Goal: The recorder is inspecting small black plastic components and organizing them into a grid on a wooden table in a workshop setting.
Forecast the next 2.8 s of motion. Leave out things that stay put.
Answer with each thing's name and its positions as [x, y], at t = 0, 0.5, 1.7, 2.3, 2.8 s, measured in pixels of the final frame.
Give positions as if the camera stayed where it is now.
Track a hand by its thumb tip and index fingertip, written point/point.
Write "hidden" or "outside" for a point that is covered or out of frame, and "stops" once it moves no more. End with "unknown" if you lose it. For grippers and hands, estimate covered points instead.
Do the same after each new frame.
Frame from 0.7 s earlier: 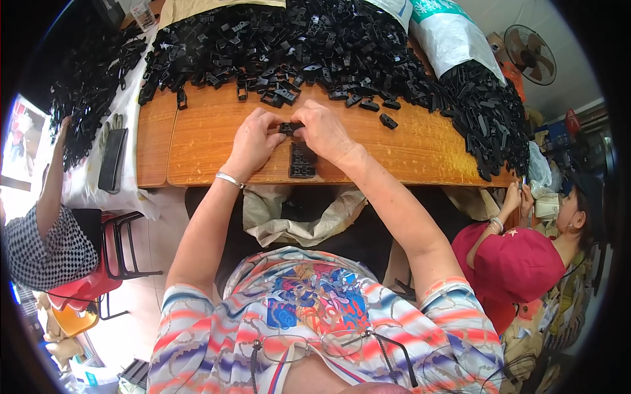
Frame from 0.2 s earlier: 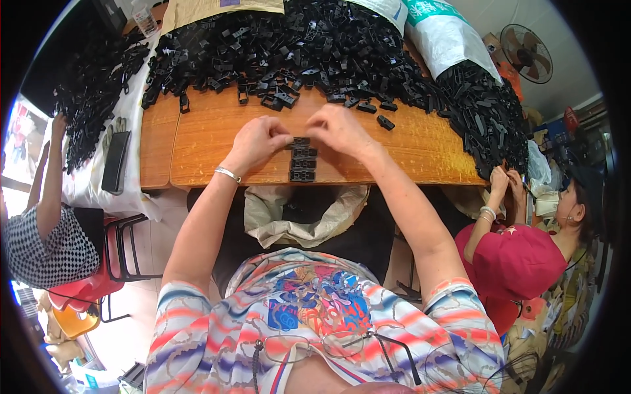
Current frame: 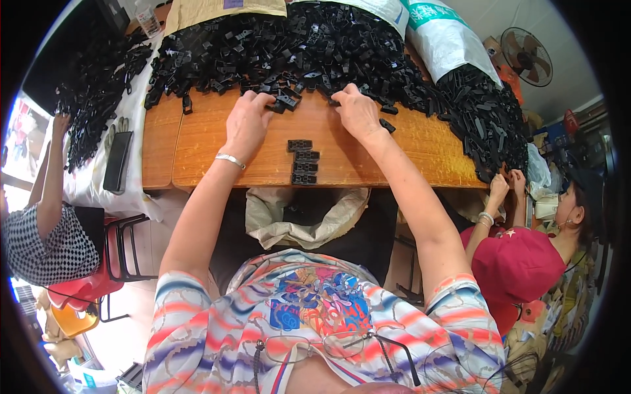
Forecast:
black plastic clip: [275, 106] [277, 109] [288, 124] [294, 127] [296, 135]
black plastic clip: [335, 100] [332, 100] [296, 121] [299, 125] [297, 134]
left hand: [271, 113]/[270, 105] [277, 119]/[274, 109] [281, 131]/[278, 117] [290, 122]/[281, 123] [287, 112]/[287, 103]
right hand: [337, 107]/[333, 99] [335, 103]/[332, 93] [297, 127]/[300, 116] [300, 130]/[301, 118] [351, 116]/[349, 107]

